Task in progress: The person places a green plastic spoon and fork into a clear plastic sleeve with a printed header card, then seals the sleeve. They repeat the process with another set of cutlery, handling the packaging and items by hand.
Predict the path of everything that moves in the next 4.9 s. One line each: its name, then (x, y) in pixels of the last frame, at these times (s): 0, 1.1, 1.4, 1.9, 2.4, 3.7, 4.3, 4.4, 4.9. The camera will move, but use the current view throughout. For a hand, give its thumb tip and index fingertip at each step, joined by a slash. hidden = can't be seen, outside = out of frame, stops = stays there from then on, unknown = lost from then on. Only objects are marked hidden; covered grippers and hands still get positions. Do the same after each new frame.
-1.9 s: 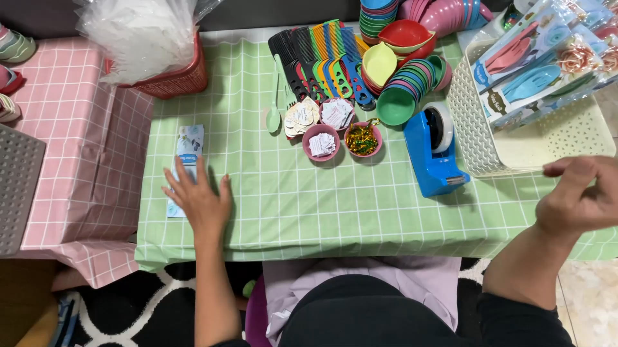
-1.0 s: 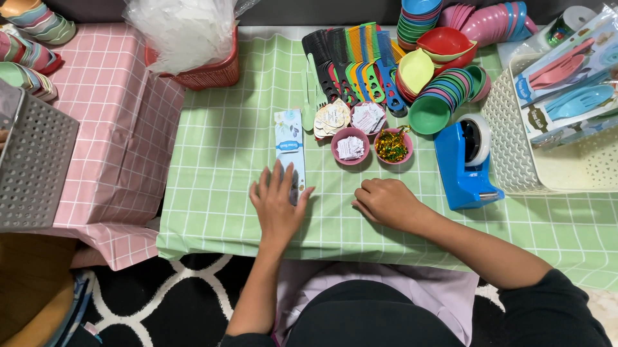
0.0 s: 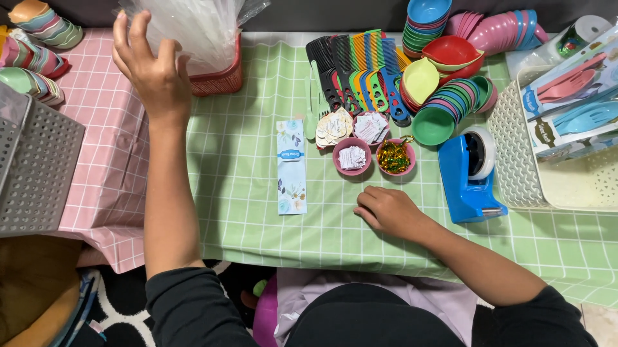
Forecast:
clear plastic sleeve: hidden (385, 182) (392, 191) (391, 195) (381, 190) (290, 92) (299, 86) (312, 100) (357, 162)
left hand: (183, 45)/(173, 55) (382, 220)/(376, 225) (391, 247)/(383, 252) (374, 221)/(372, 211) (383, 156)/(385, 128) (286, 102)/(293, 82) (295, 104)/(302, 85) (306, 109)/(310, 86) (359, 150)/(354, 114)
right hand: (356, 210)/(364, 207) (396, 191)/(359, 177) (392, 173)/(367, 177) (396, 174)/(376, 175) (377, 193)/(362, 192) (373, 179)/(375, 171) (394, 164)/(392, 160) (395, 163)/(393, 158) (367, 191)/(370, 196)

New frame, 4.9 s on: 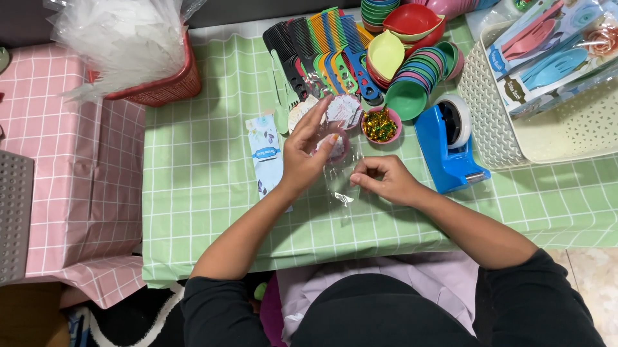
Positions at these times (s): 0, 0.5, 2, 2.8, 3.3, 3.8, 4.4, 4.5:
blue floral printed card: (266, 161) (266, 161) (276, 59) (370, 72) (413, 62) (425, 60) (420, 75) (410, 73)
clear plastic sleeve: (335, 149) (341, 170) (357, 190) (330, 182) (326, 175) (327, 175) (324, 179) (324, 179)
left hand: (335, 136)/(323, 100) (342, 145)/(339, 113) (226, 84)/(221, 80) (309, 113)/(298, 86) (337, 133)/(315, 116) (332, 130)/(321, 107) (332, 131)/(322, 115) (330, 129)/(320, 114)
right hand: (350, 177)/(354, 181) (373, 168)/(352, 151) (362, 143)/(360, 134) (340, 103)/(341, 118) (376, 85)/(370, 100) (382, 86)/(378, 102) (375, 94)/(369, 110) (368, 101)/(366, 106)

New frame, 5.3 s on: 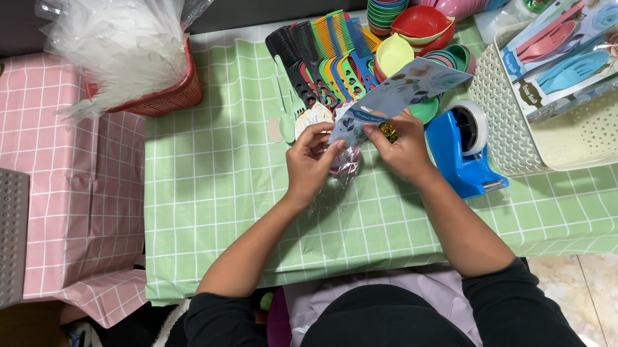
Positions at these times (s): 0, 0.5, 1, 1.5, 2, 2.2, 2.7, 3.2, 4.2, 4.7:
blue floral printed card: (394, 94) (379, 85) (384, 80) (401, 88) (394, 91) (381, 98) (382, 104) (383, 107) (351, 135) (337, 160)
right hand: (365, 126)/(370, 132) (357, 132)/(366, 137) (358, 127)/(363, 126) (377, 104)/(384, 114) (376, 119)/(380, 120) (367, 131)/(370, 127) (373, 121)/(375, 114) (382, 119)/(385, 113) (364, 123)/(372, 132) (359, 130)/(367, 135)

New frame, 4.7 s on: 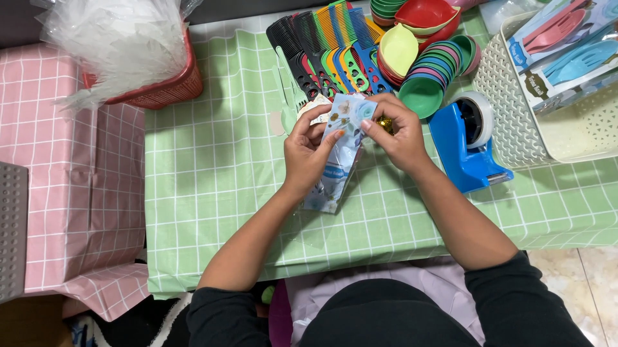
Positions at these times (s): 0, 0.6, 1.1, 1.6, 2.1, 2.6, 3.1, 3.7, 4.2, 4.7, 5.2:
blue floral printed card: (339, 152) (259, 118) (245, 122) (239, 115) stops
clear plastic sleeve: (323, 193) (264, 138) (249, 138) (244, 131) stops
green plastic spoon: (287, 109) (287, 109) (287, 109) (287, 109) (287, 109) (287, 109) (282, 102) (245, 123) stops
green plastic fork: (292, 84) (292, 84) (292, 84) (292, 84) (292, 84) (282, 84) (266, 83) (246, 106) stops
thin green plastic chopsticks: hidden hidden hidden hidden hidden hidden (249, 126) (238, 143) stops
bunch of black combs: (288, 46) (288, 46) (288, 46) (288, 46) (276, 42) (276, 43) (276, 43) (280, 51) (283, 35) (302, 22) (277, 35)
left hand: (342, 132)/(332, 106) (237, 88)/(218, 78) (230, 95)/(228, 86) (226, 93)/(220, 79) stops
right hand: (361, 121)/(370, 127) (371, 108)/(367, 107) (326, 122)/(321, 119) (268, 88)/(268, 94) (297, 84)/(290, 57) (255, 107)/(271, 82) (272, 85)/(278, 73) (278, 71)/(306, 60) (298, 72)/(302, 39) (316, 50)/(312, 30) (280, 88)/(279, 61)

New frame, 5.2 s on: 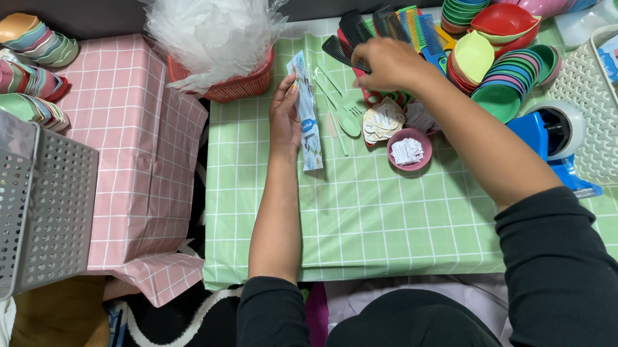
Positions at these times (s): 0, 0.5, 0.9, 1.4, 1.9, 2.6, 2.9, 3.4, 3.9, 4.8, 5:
green plastic spoon: (342, 113) (342, 113) (342, 113) (342, 113) (342, 113) (342, 113) (342, 113) (342, 113) (342, 113) (370, 117) (377, 117)
green plastic fork: (343, 96) (343, 96) (343, 96) (343, 96) (343, 96) (343, 96) (343, 96) (343, 96) (343, 96) (321, 65) (342, 45)
thin green plastic chopsticks: (338, 130) (338, 130) (338, 130) (338, 130) (338, 130) (338, 130) (338, 130) (338, 130) (338, 130) (353, 129) (367, 144)
bunch of black combs: (361, 35) (363, 48) (363, 48) (357, 42) (350, 43) (403, 20) (415, 21) (411, 17) (408, 19) (411, 41) (411, 41)
red plastic comb: (359, 69) (359, 69) (359, 69) (359, 69) (359, 69) (359, 69) (372, 80) (381, 30) (367, 41) (372, 47) (372, 47)
green plastic comb: (379, 62) (379, 62) (379, 62) hidden hidden (377, 42) (366, 54) (362, 49) (354, 59) (364, 68) (364, 68)
single dark comb: (340, 51) (339, 54) (339, 54) (339, 54) (335, 56) (384, 25) (373, 38) (360, 41) (350, 47) (359, 53) (359, 53)
red dish of cream tags: (382, 120) (382, 138) (392, 144) stops
pink bowl of white labels: (409, 150) (420, 158) (426, 163) stops
left hand: (297, 89)/(294, 76) (294, 88)/(292, 75) (299, 93)/(299, 79) (309, 94)/(310, 82) (304, 92)/(304, 81) (304, 91)/(304, 80) (304, 92)/(304, 80) (303, 92)/(303, 80) (297, 91)/(296, 79) stops
right hand: (353, 87)/(354, 61) (392, 152)/(372, 122) (381, 135)/(375, 107) (352, 96)/(352, 62) (367, 90)/(351, 61) (403, 61)/(403, 46) (367, 86)/(401, 30) (392, 66)/(396, 20) (369, 74)/(389, 32) (327, 83)/(325, 59) (342, 68)/(337, 41)

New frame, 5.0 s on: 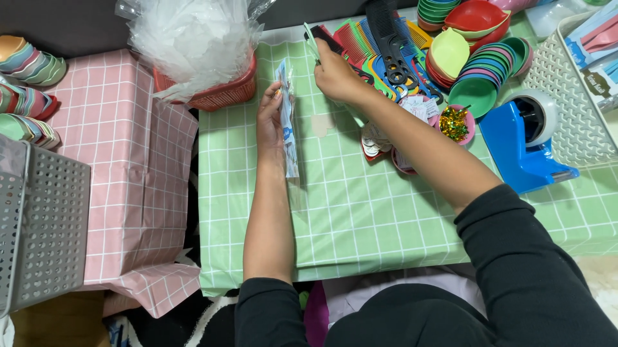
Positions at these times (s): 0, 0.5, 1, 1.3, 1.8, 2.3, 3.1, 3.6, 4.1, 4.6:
blue floral printed card: (288, 120) (283, 122) (281, 123) (282, 126) (294, 118) (371, 127) (385, 131) (396, 136) (402, 139) (386, 123)
clear plastic sleeve: (291, 135) (286, 138) (283, 139) (285, 142) (297, 135) (373, 145) (384, 149) (392, 154) (397, 155) (381, 142)
green plastic spoon: (354, 114) (379, 177) (458, 190) (420, 198) (438, 185) (452, 182) (543, 83) (502, 36) (499, 37) (437, 82)
green plastic fork: (315, 46) (372, 169) (411, 205) (419, 199) (441, 180) stops
thin green plastic chopsticks: (345, 139) (377, 175) (411, 212) (424, 208) (451, 198) stops
left hand: (279, 93)/(278, 84) (276, 96)/(275, 86) (275, 101)/(273, 90) (276, 101)/(273, 90) (284, 96)/(277, 83) (375, 108)/(362, 83) (391, 118)/(357, 77) (399, 125)/(381, 83) (406, 128)/(394, 87) (386, 113)/(369, 79)
right hand: (322, 70)/(316, 44) (400, 182)/(359, 158) (420, 202)/(405, 197) (434, 194)/(420, 192) (457, 187)/(448, 169) (466, 180)/(458, 171) (520, 78)/(549, 64) outside outside/(492, 11) (417, 58)/(422, 59)

